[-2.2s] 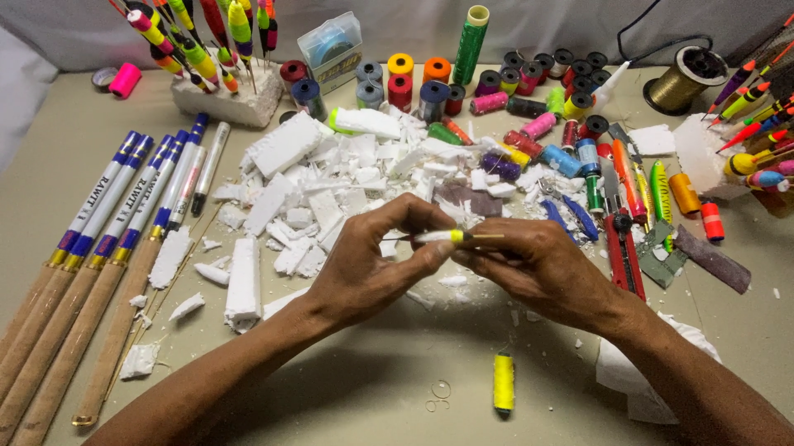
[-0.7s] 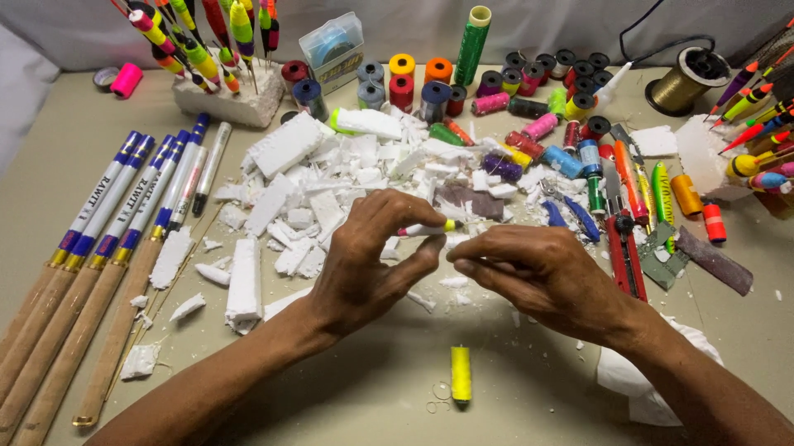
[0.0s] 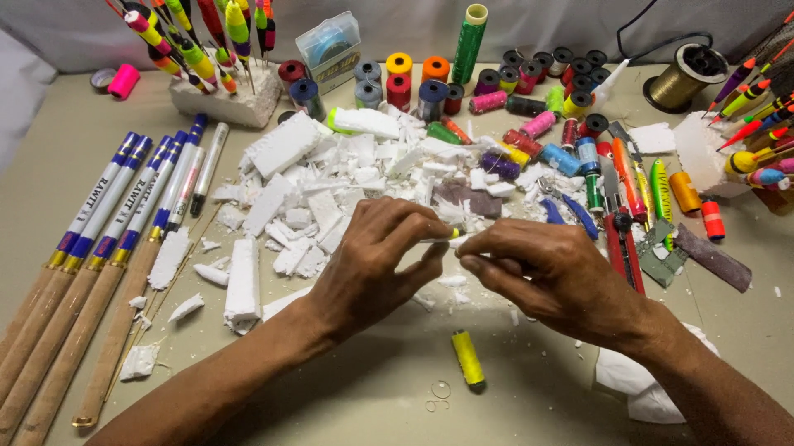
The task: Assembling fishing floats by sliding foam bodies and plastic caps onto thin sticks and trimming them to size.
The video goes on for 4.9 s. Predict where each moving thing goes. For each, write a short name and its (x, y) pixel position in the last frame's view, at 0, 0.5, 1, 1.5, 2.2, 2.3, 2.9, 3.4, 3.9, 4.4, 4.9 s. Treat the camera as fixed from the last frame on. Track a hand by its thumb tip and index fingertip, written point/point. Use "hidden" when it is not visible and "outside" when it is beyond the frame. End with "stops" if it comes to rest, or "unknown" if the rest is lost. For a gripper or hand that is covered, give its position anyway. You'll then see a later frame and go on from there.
white foam fishing float with yellow band: (439, 234) (449, 258) (434, 226) (446, 252) (452, 261) (447, 256) (451, 263) (433, 227) (445, 255) (438, 234) (448, 255)
neon yellow thread spool: (468, 358) (466, 353) (459, 376) (455, 369) (451, 366) (451, 366) (451, 366) (451, 361) (476, 371) (506, 406) (501, 398)
left hand: (440, 251)/(443, 236) (455, 272)/(458, 253) (444, 239)/(433, 221) (451, 264)/(447, 253) (459, 274)/(460, 259) (450, 270)/(450, 261) (455, 275)/(458, 265) (436, 242)/(433, 226) (440, 274)/(444, 260) (444, 244)/(441, 235) (454, 266)/(455, 257)
right hand: (467, 267)/(461, 259) (476, 246)/(463, 238) (465, 272)/(453, 260) (478, 245)/(475, 237) (475, 248)/(461, 238) (475, 248)/(469, 243) (474, 248)/(459, 238) (460, 269)/(451, 260) (476, 255)/(466, 245) (463, 267)/(444, 248) (473, 251)/(458, 243)

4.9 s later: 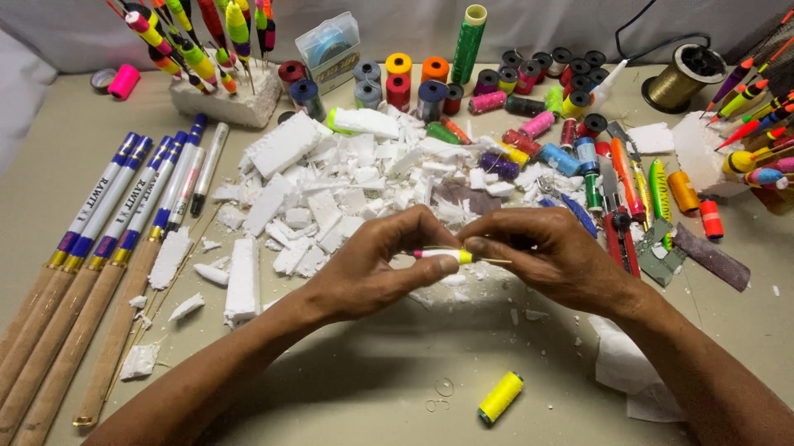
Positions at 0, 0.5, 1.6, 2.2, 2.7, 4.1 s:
white foam fishing float with yellow band: (447, 255) (428, 226) (428, 224) (444, 260) (440, 243) (435, 235)
neon yellow thread spool: (500, 398) (511, 401) (484, 385) (469, 387) (474, 389) (437, 371)
left hand: (453, 266)/(454, 257) (438, 238)/(431, 225) (436, 234)/(427, 220) (447, 270)/(446, 261) (446, 252)/(446, 243) (443, 244)/(440, 235)
right hand: (472, 251)/(457, 243) (460, 265)/(456, 257) (461, 275)/(451, 264) (480, 252)/(469, 240) (463, 267)/(455, 260) (460, 270)/(448, 260)

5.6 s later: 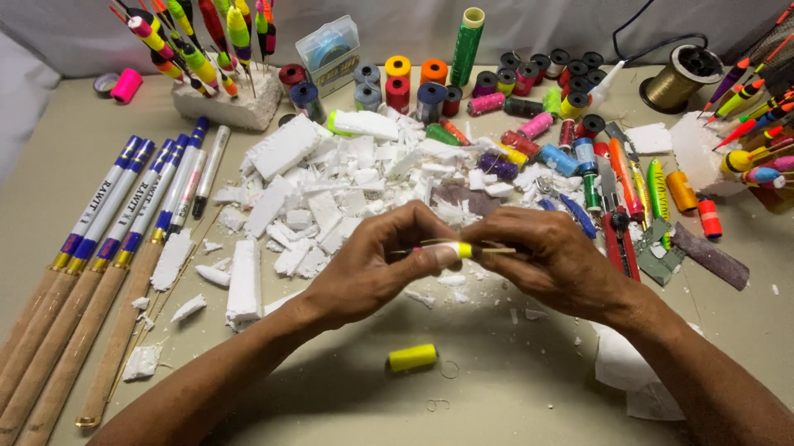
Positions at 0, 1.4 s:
white foam fishing float with yellow band: (447, 249) (432, 233)
left hand: (453, 259)/(454, 251) (435, 247)/(430, 238)
right hand: (476, 261)/(459, 241) (467, 282)/(453, 269)

